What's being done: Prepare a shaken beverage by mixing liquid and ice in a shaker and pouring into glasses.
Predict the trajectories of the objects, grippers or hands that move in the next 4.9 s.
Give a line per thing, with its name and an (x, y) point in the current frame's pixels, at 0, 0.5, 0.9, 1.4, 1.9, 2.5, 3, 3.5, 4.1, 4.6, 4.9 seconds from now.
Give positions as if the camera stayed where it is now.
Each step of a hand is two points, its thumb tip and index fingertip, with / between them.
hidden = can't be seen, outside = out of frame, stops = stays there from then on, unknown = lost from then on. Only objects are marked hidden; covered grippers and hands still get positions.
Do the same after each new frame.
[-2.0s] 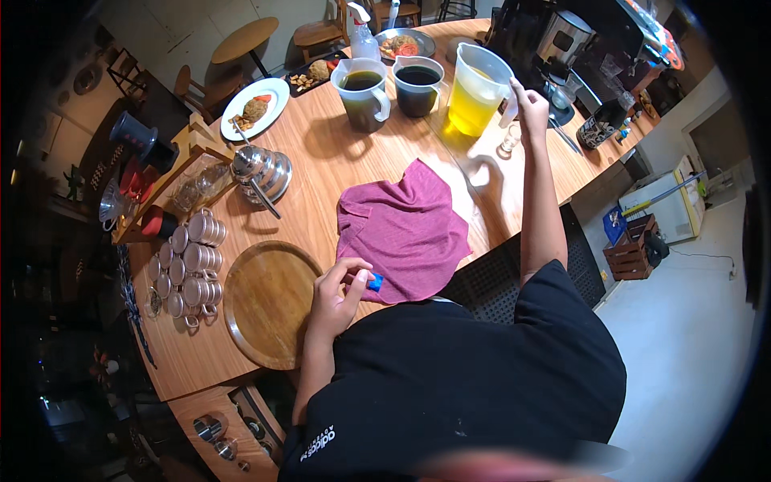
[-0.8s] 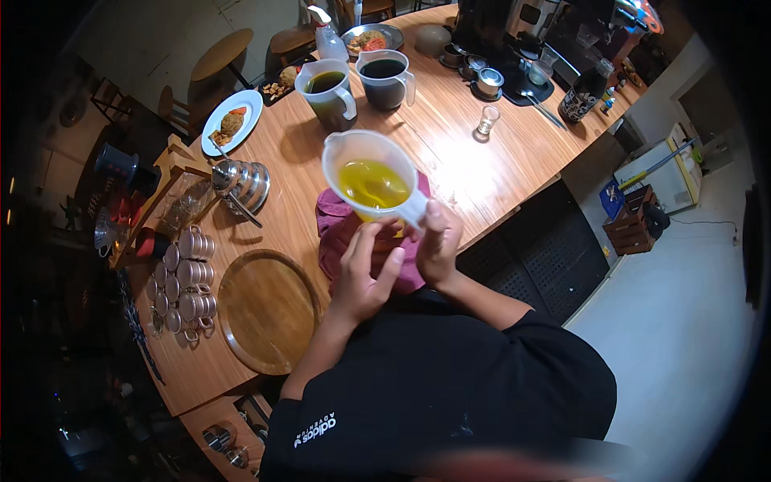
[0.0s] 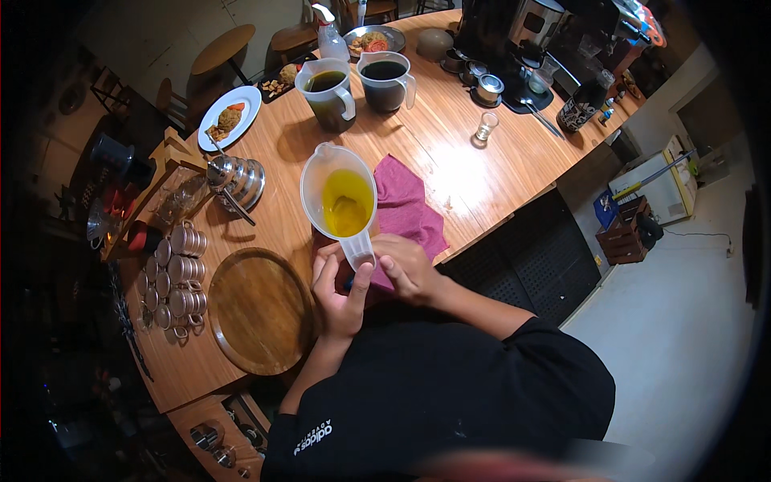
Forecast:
clear plastic pitcher of yellow liquid: (340, 198) (339, 198) (331, 209) (299, 230) (232, 400) outside outside outside outside stops
small clear measuring jigger: (484, 129) (488, 127) (476, 136) (429, 163) (265, 295) (217, 463) (210, 480) (199, 459) (198, 450) stops
left hand: (365, 263)/(356, 249) (353, 262)/(366, 252) (321, 258)/(327, 257) (301, 275)/(287, 280) (256, 436)/(254, 441) outside outside outside outside outside outside
right hand: (380, 260)/(366, 251) (477, 127)/(505, 116) (465, 139)/(470, 128) (423, 170)/(422, 147) (284, 295)/(258, 274) (236, 459)/(212, 449) (227, 475)/(207, 471) (216, 456)/(202, 455) (214, 448)/(202, 446) stops

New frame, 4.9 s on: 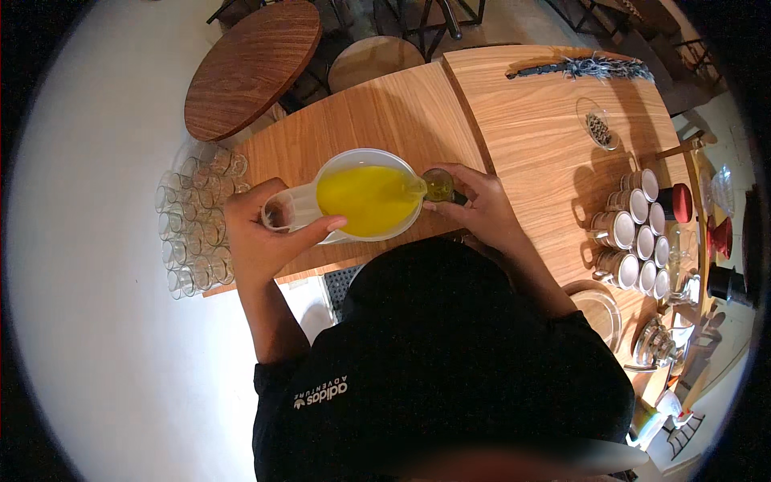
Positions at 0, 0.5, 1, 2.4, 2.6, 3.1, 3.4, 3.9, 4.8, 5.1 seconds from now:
clear plastic pitcher of yellow liquid: (364, 198) (366, 191) (357, 194) (347, 216) (368, 219) (382, 211) (382, 210) (381, 200) (372, 175) (362, 162)
small clear measuring jigger: (437, 186) (443, 181) (464, 172) (474, 176) (453, 193) (455, 201) (453, 197) (451, 190) (457, 175) (466, 170)
left hand: (336, 220)/(306, 205) (337, 214)/(305, 201) (304, 223)/(287, 216) (306, 239)/(287, 235) (331, 236)/(305, 231) (355, 228)/(323, 208) (361, 224)/(330, 201) (361, 211)/(329, 191) (331, 182)/(313, 174) (308, 175)/(299, 168)
right hand: (430, 208)/(430, 171) (438, 204)/(435, 167) (452, 196)/(453, 157) (472, 192)/(469, 158) (450, 210)/(448, 169) (449, 216)/(444, 178) (444, 214)/(444, 177) (442, 206)/(440, 170) (449, 195)/(450, 157) (472, 189)/(462, 152)

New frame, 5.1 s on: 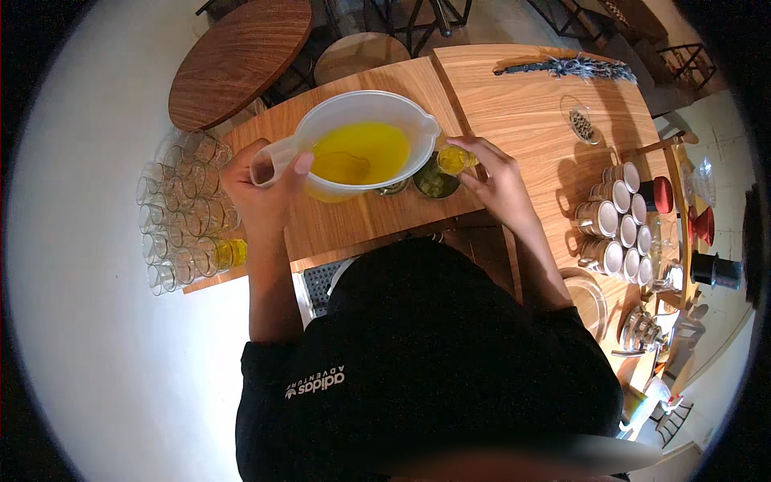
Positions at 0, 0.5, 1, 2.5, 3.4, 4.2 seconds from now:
clear plastic pitcher of yellow liquid: (359, 145) (357, 149) (369, 158) (381, 159) (377, 155) (372, 151)
left hand: (305, 155)/(294, 150) (304, 161)/(292, 157) (332, 167)/(307, 161) (359, 158)/(332, 138) (357, 153)/(328, 138) (337, 150)/(316, 144)
right hand: (461, 177)/(453, 140) (471, 175)/(451, 153) (460, 174)/(457, 131) (442, 178)/(445, 137) (441, 174)/(443, 134) (468, 172)/(453, 148)

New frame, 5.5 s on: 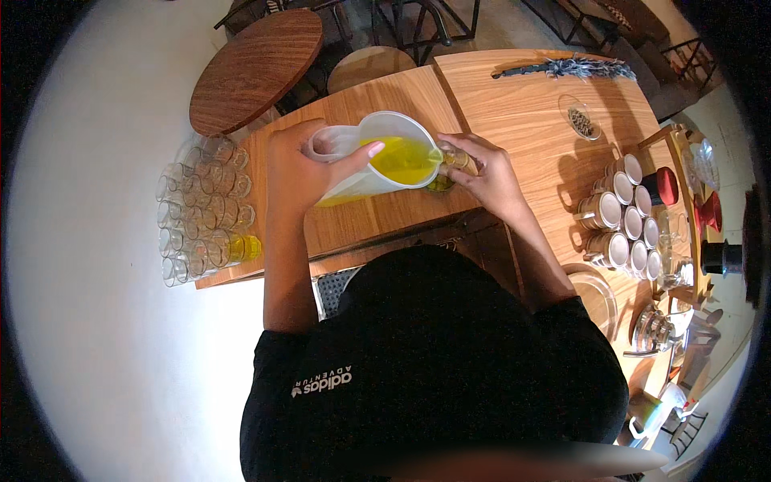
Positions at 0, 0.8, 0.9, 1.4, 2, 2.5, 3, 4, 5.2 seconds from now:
clear plastic pitcher of yellow liquid: (382, 158) (378, 155) (377, 156) (376, 151) (377, 143) (377, 145) (380, 148) (380, 147) (367, 137)
small clear measuring jigger: (457, 159) (451, 156) (449, 155) (455, 151) (465, 143) (463, 143) (459, 150) (455, 150) (463, 142)
left hand: (371, 150)/(347, 138) (377, 144)/(350, 131) (376, 143)/(349, 130) (369, 135)/(346, 128) (359, 124)/(342, 120) (362, 128)/(340, 123) (375, 130)/(351, 121) (387, 133)/(359, 122) (329, 124)/(316, 121)
right hand: (447, 172)/(441, 134) (442, 170)/(439, 133) (442, 170)/(438, 133) (447, 169)/(443, 130) (475, 165)/(451, 141) (473, 161)/(450, 142) (448, 166)/(446, 125) (446, 166)/(443, 128) (468, 159)/(454, 121)

